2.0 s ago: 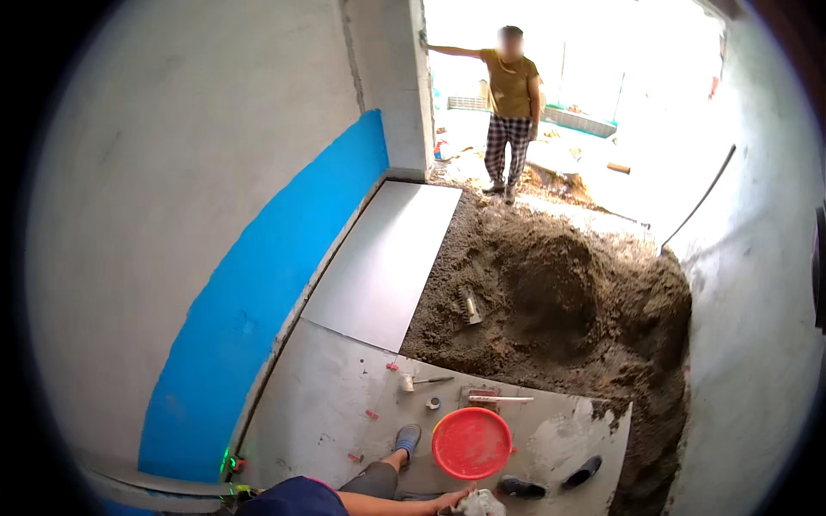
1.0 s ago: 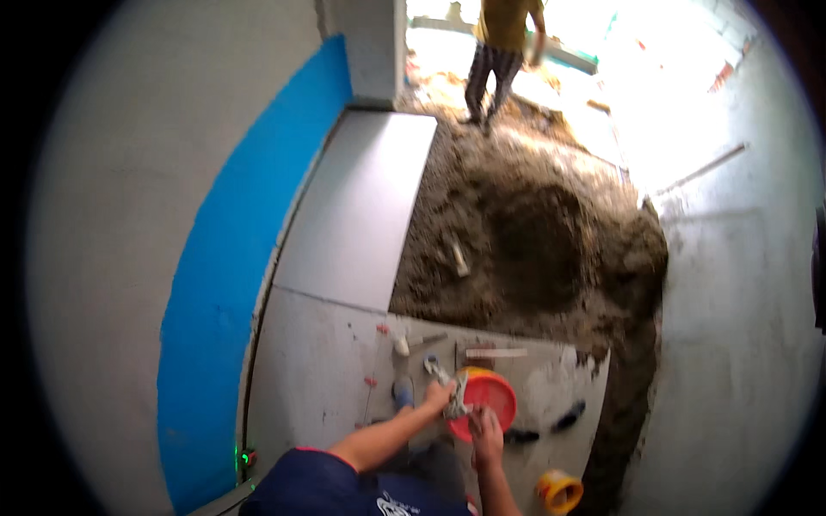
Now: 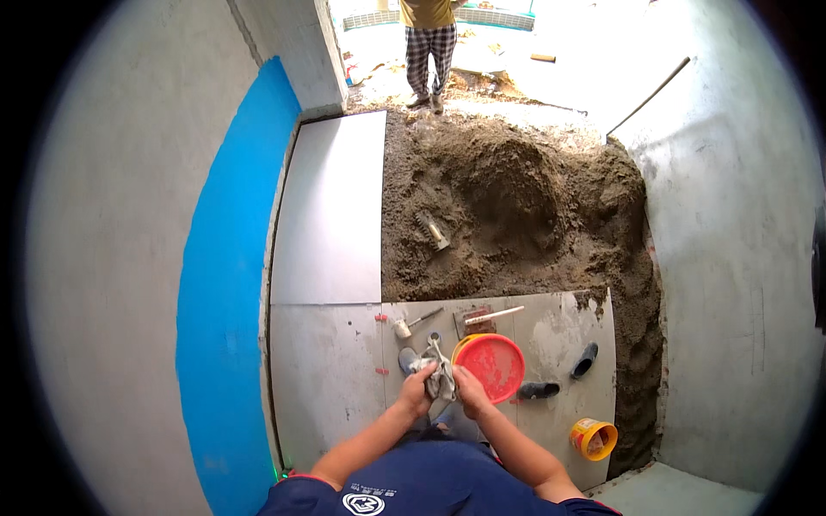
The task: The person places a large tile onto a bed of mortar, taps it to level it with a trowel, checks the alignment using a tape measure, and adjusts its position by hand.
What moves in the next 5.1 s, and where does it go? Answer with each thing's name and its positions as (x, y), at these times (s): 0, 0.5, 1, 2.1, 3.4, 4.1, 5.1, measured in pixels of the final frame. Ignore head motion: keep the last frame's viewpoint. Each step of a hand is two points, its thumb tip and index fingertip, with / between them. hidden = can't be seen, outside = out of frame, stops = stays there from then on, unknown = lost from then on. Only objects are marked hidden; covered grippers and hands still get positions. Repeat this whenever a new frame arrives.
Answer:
dirty white cloth rag: (439, 375) (402, 324) (428, 235) (452, 126) (348, 141) (468, 199) hidden
notched metal trowel with wooden handle: (438, 233) (438, 233) (438, 233) (438, 233) (438, 233) (438, 233) (429, 267)
left hand: (429, 363)/(441, 362) (409, 333)/(411, 327) (427, 244)/(423, 226) (462, 121)/(440, 112) (353, 130)/(335, 147) (451, 194)/(458, 220) (447, 262)/(435, 273)
right hand: (452, 366)/(442, 366) (405, 318)/(402, 325) (433, 228)/(423, 235) (448, 123)/(446, 137) (459, 120)/(460, 125) (419, 105)/(422, 108) (414, 152)/(414, 153)

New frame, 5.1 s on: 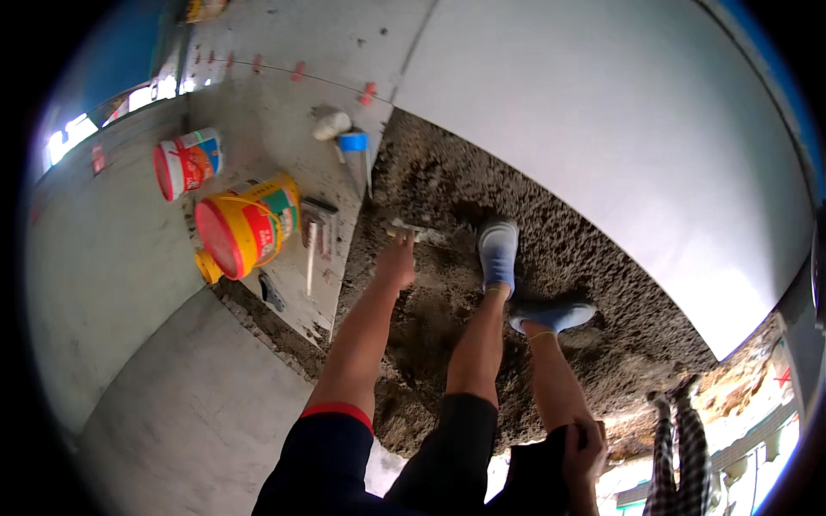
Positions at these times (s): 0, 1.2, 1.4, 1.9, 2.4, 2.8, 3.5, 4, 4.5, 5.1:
dirty white cloth rag: hidden (389, 209) (413, 203) (461, 90) (588, 176) (549, 107) (601, 164) (717, 342) (718, 273) (485, 177)
notched metal trowel with wooden handle: (417, 232) (417, 268) stops
left hand: (401, 267)/(407, 232) (391, 197)/(373, 181) (415, 171)/(390, 162) (462, 72)/(442, 60) (585, 183)/(591, 154) (559, 128)/(560, 100) (548, 148)/(552, 107) (543, 149)/(543, 102) (576, 172)/(575, 118) (480, 191)/(489, 172)
right hand: (576, 428)/(580, 423) (650, 249)/(648, 243) (652, 267)/(652, 260) (646, 253)/(645, 244) (607, 226)/(627, 203) (623, 251)/(642, 233) (575, 170)/(580, 154) (712, 336)/(712, 336) (706, 265)/(720, 272) (624, 247)/(624, 239)

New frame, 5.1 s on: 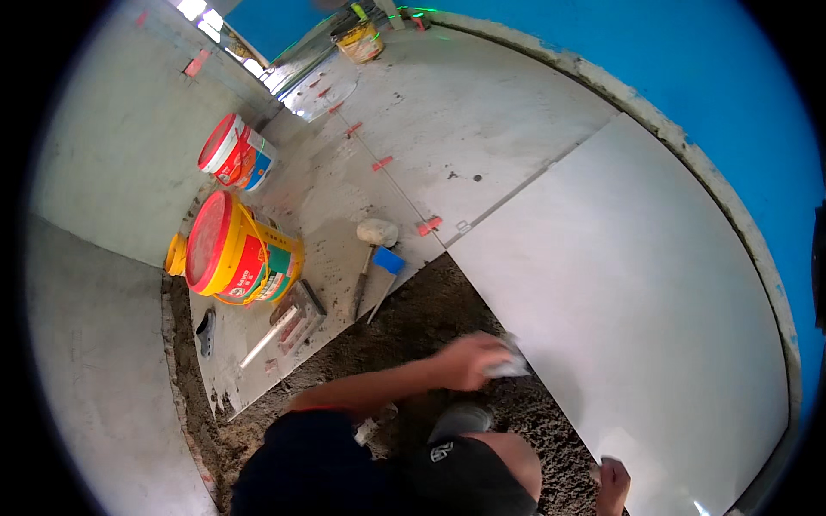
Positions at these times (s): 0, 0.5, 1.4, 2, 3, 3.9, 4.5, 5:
dirty white cloth rag: (507, 361) (342, 294) (329, 285) stops
rectangular tile beater with white handle: (296, 317) (296, 317) (279, 365) (587, 321) (758, 337) (687, 404) (697, 440) (703, 471)
left hand: (487, 374)/(507, 359) (337, 299)/(335, 278) (264, 391)/(262, 391) (545, 370)/(549, 345) (535, 285)/(525, 256) (571, 486)/(586, 468) (554, 302)/(549, 270) (543, 305)/(538, 272)
right hand: (604, 465)/(604, 458) (623, 482)/(624, 472) (585, 481)/(588, 474) (575, 483)/(582, 468) (728, 408)/(732, 405) (678, 443)/(655, 456) (679, 469)/(659, 475) (724, 442)/(702, 453)

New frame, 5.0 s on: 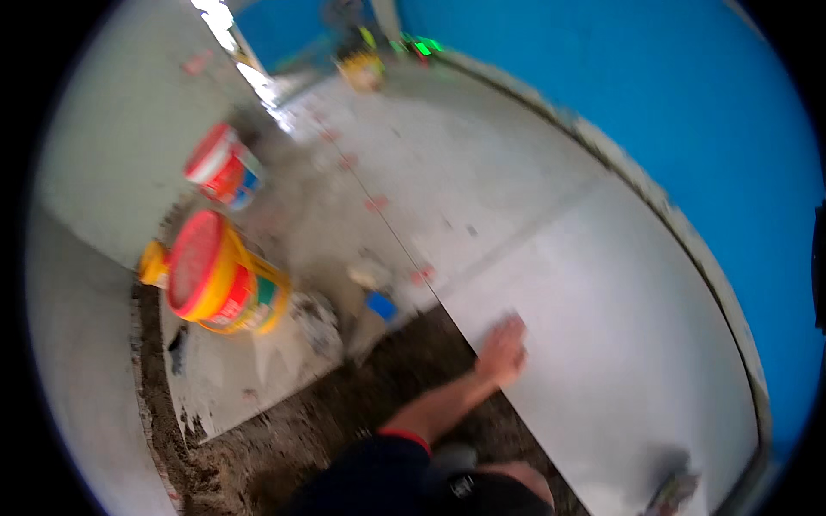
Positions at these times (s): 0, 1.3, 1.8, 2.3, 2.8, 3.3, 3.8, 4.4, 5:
rectangular tile beater with white handle: (674, 493) (594, 345) (581, 332) (642, 323) (638, 272) (625, 254) (635, 263) (706, 392) (713, 471)
left hand: (525, 353)/(522, 324) (505, 327)/(488, 297) (505, 327)/(489, 297) (537, 294)/(516, 265) (543, 274)/(518, 250) (542, 277)/(517, 252) (540, 273)/(516, 249) (521, 254)/(501, 235) (656, 398)/(654, 369)
right hand: (691, 467)/(671, 477) (611, 373)/(602, 394) (605, 366)/(594, 386) (660, 358)/(646, 382) (653, 291)/(644, 312) (639, 267)/(634, 284) (645, 278)/(635, 299) (710, 419)/(693, 431) (705, 502)/(685, 508)

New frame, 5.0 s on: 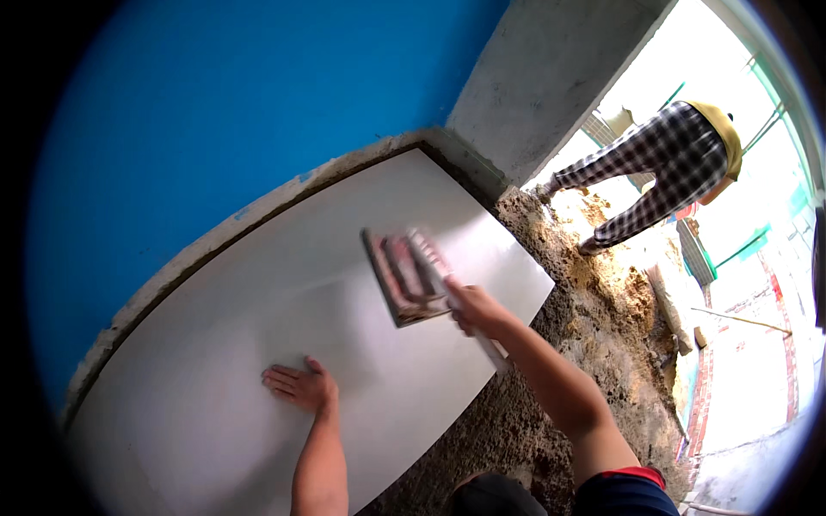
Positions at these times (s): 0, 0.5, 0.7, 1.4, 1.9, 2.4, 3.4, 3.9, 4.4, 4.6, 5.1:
rectangular tile beater with white handle: (408, 275) (447, 238) (499, 151) (413, 217) (434, 241) (478, 291) (466, 183) (446, 200) (418, 201) (315, 285) (235, 325)
left hand: (302, 363)/(266, 371) (300, 341)/(265, 352) (301, 344)/(266, 354) (303, 342)/(268, 346) (298, 342)/(264, 347) (293, 342)/(260, 346) (310, 345)/(273, 345) (320, 338)/(281, 343) (244, 437)/(217, 446) (238, 448)/(213, 461) (198, 450)/(177, 463)
right hand: (455, 281)/(456, 311) (475, 241)/(474, 267) (513, 210)/(504, 232) (432, 222)/(433, 242) (454, 250)/(453, 276) (497, 306)/(493, 332) (473, 216)/(471, 236) (462, 236)/(454, 255) (443, 267)/(447, 267) (345, 283)/(364, 305) (259, 316)/(283, 335)

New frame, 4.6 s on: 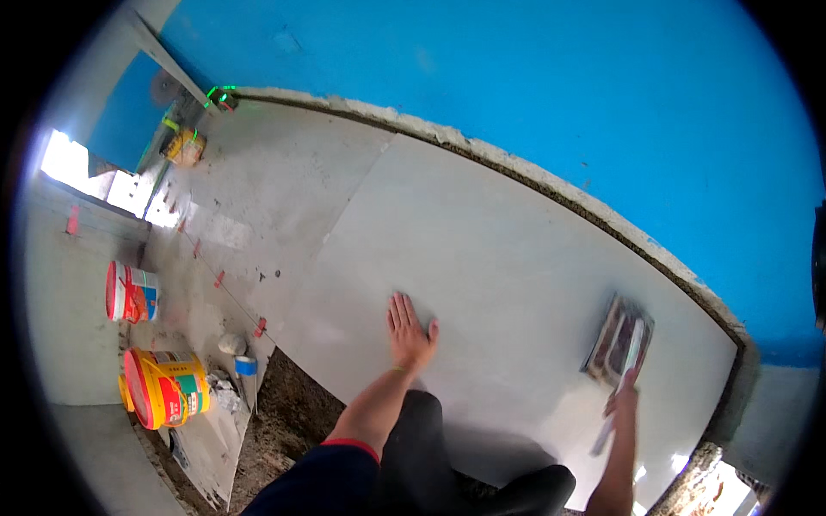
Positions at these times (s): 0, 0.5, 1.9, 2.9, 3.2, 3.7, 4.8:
rectangular tile beater with white handle: (619, 342) (557, 285) (463, 269) (723, 219) (563, 394) (573, 438) (767, 389)
left hand: (431, 321)/(399, 298) (401, 277)/(369, 256) (356, 337)/(329, 320) (358, 321)/(332, 304) (359, 324)/(334, 305) (522, 375)/(507, 339) (534, 410)/(540, 380)
right hand: (632, 372)/(617, 394) (582, 314)/(572, 341) (479, 312)/(492, 328) (735, 336)/(717, 319) (613, 427)/(608, 417) (580, 482)/(559, 486) (732, 423)/(718, 427)

